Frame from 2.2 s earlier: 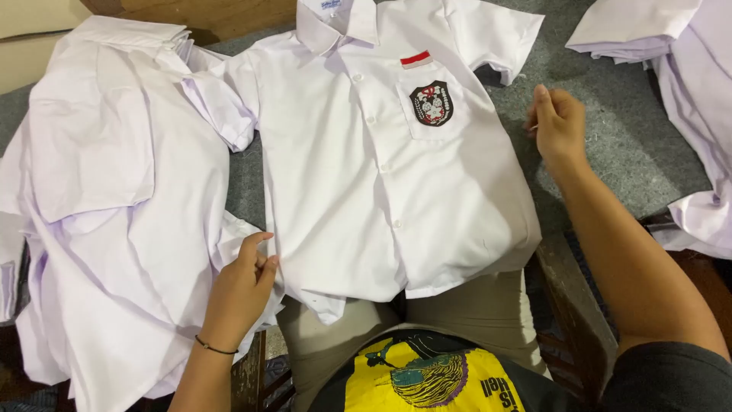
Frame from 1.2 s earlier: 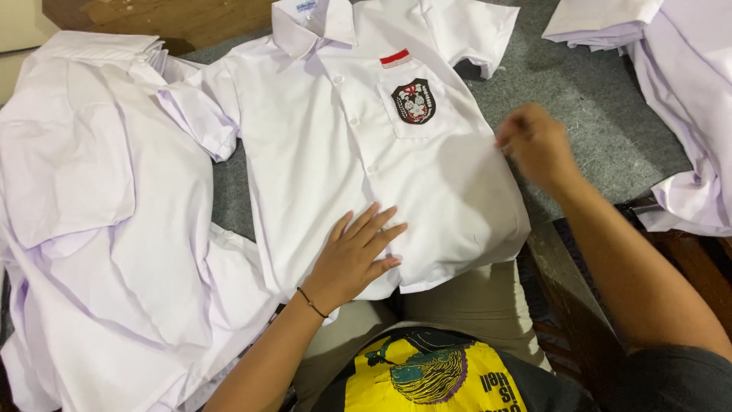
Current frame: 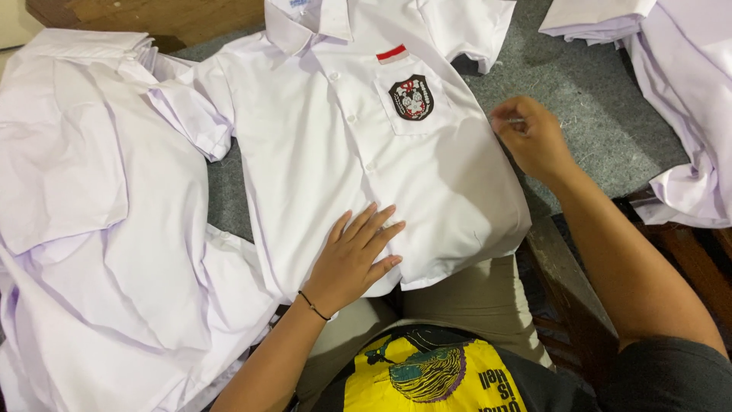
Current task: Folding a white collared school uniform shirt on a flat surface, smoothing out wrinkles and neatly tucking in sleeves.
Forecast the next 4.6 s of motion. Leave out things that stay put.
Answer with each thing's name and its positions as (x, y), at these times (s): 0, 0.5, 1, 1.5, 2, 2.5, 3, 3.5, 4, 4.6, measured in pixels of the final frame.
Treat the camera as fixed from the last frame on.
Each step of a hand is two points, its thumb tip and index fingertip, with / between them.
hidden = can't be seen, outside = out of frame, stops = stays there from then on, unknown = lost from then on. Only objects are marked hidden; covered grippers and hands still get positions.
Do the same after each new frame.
right hand: (497, 125)/(497, 114) (484, 159)/(487, 152) (525, 108)/(551, 89) (465, 149)/(466, 139) (518, 106)/(523, 113) (481, 242)/(485, 224) (506, 199)/(503, 199) (470, 218)/(457, 206) (442, 234)/(439, 230) (419, 259)/(419, 250)

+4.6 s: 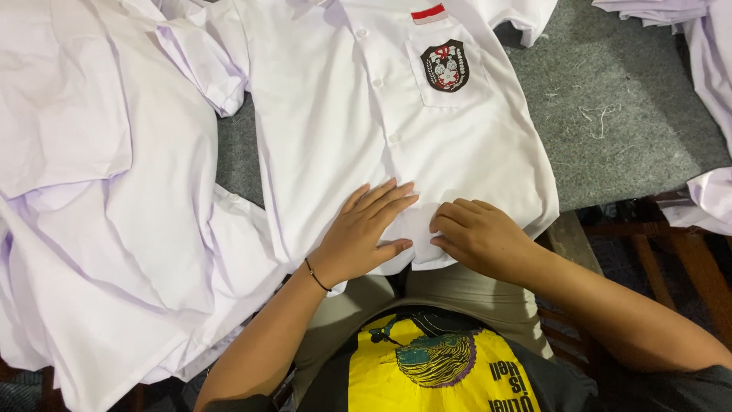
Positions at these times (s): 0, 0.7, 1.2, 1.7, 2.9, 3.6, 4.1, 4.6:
left hand: (410, 243)/(414, 199) (409, 242)/(415, 200) (408, 242)/(414, 201) (410, 239)/(416, 200) (323, 108)/(332, 95) (321, 133)/(317, 138) (214, 119)/(212, 130) (305, 119)/(301, 105)
right hand: (437, 240)/(437, 231) (443, 266)/(440, 260) (432, 238)/(434, 233) (448, 295)/(458, 292) (403, 89)/(397, 94) (415, 35)/(409, 61) (400, 77)/(399, 79) (362, 176)/(353, 173)

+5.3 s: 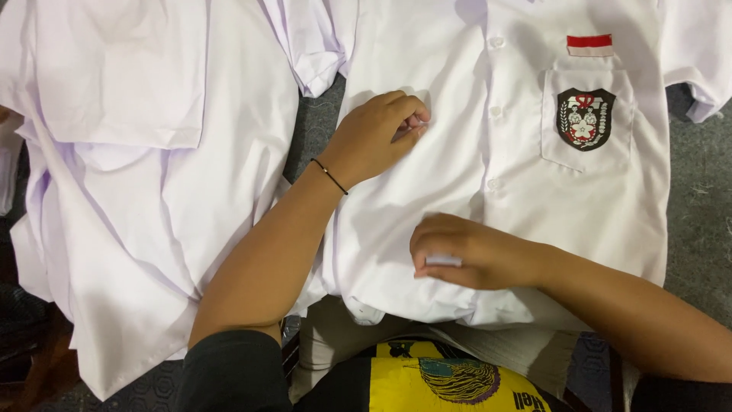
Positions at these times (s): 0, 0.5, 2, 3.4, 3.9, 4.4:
left hand: (418, 131)/(422, 125) (415, 134)/(419, 126) (398, 232)/(393, 225) (391, 177)/(392, 174) (355, 145)/(360, 127) (426, 166)/(420, 166)
right hand: (419, 275)/(419, 275) (397, 269)/(398, 261) (427, 178)/(424, 177) (453, 144)/(438, 136) (472, 138)/(446, 132) (481, 132)/(451, 126)

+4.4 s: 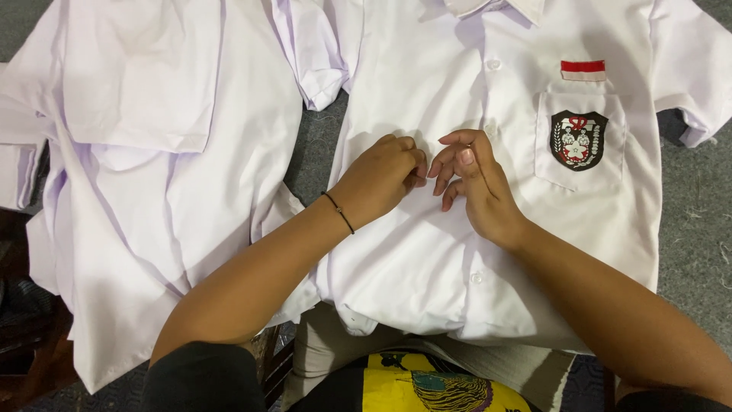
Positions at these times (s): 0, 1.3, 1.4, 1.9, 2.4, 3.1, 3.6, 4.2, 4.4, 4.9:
left hand: (421, 181)/(415, 181) (378, 123)/(386, 98) (367, 104)/(375, 86) (368, 78)/(392, 61) (480, 56)/(478, 23) (535, 41)/(521, 30) (512, 41)/(524, 24) (476, 165)/(494, 132) (462, 166)/(487, 168) (454, 170)/(477, 176)
right hand: (470, 150)/(443, 144) (456, 154)/(431, 162) (455, 156)/(429, 164) (446, 162)/(428, 172) (445, 169)/(430, 180) (444, 172)/(432, 183) (484, 137)/(465, 147) (509, 128)/(512, 119) (513, 178)/(521, 165) (497, 179)/(504, 170)

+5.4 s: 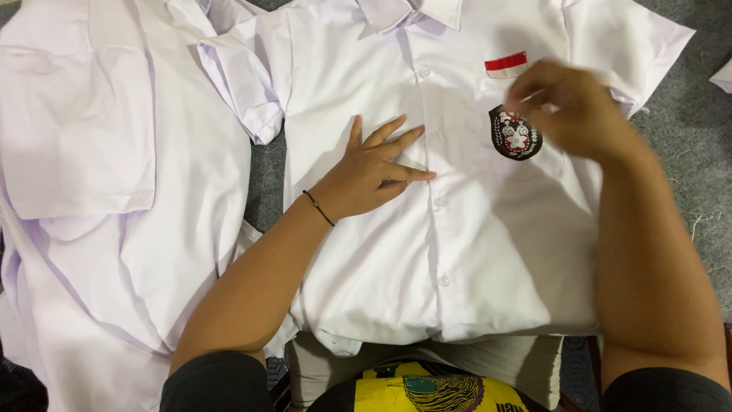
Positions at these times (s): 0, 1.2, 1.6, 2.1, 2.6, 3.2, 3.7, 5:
white school shirt with pocket badge and flag patch: (440, 164) (447, 114) (443, 119) (441, 122) (430, 127) (421, 137) stops
left hand: (404, 177)/(432, 182) (266, 20)/(258, 25) (353, 169)/(340, 113) (290, 250)/(309, 229) (285, 275)/(294, 275) (286, 267)/(293, 246) (267, 236)/(269, 180) (271, 230)/(279, 183)
right hand: (514, 106)/(513, 103) outside (456, 158)/(453, 126) (439, 242)/(419, 232) (451, 260)/(447, 256) (406, 299)/(391, 285) (330, 371)/(294, 314) (286, 316)/(272, 260)

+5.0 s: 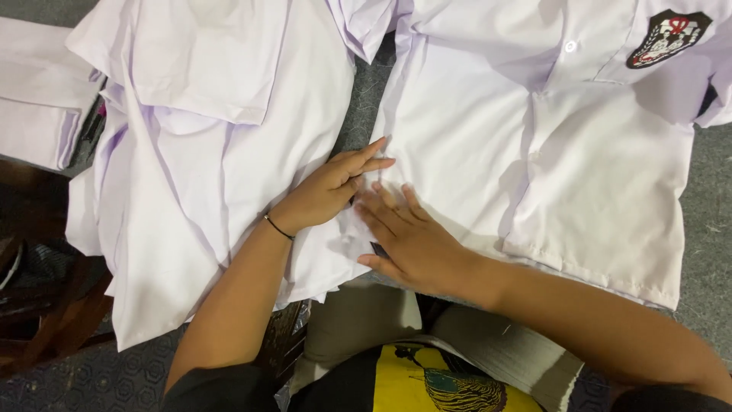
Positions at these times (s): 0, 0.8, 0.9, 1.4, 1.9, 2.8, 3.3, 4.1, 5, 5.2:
white school shirt with pocket badge and flag patch: (538, 128) (538, 128) (538, 128) (550, 125) (573, 154) (563, 152) (566, 151) (655, 182) (564, 183) (567, 174)
left hand: (358, 181)/(383, 137) (368, 185)/(393, 159) (373, 186)/(392, 157) (374, 186)/(376, 148) (511, 357)/(556, 344) (411, 43)/outside (393, 101)/(386, 110) unknown
right hand: (361, 262)/(356, 207) (421, 333)/(384, 303) (444, 286)/(425, 256) (532, 271)/(519, 243) (470, 387)/(497, 301) (554, 380)/(551, 321) outside outside (586, 330)/(617, 276) (644, 302)/(630, 274)

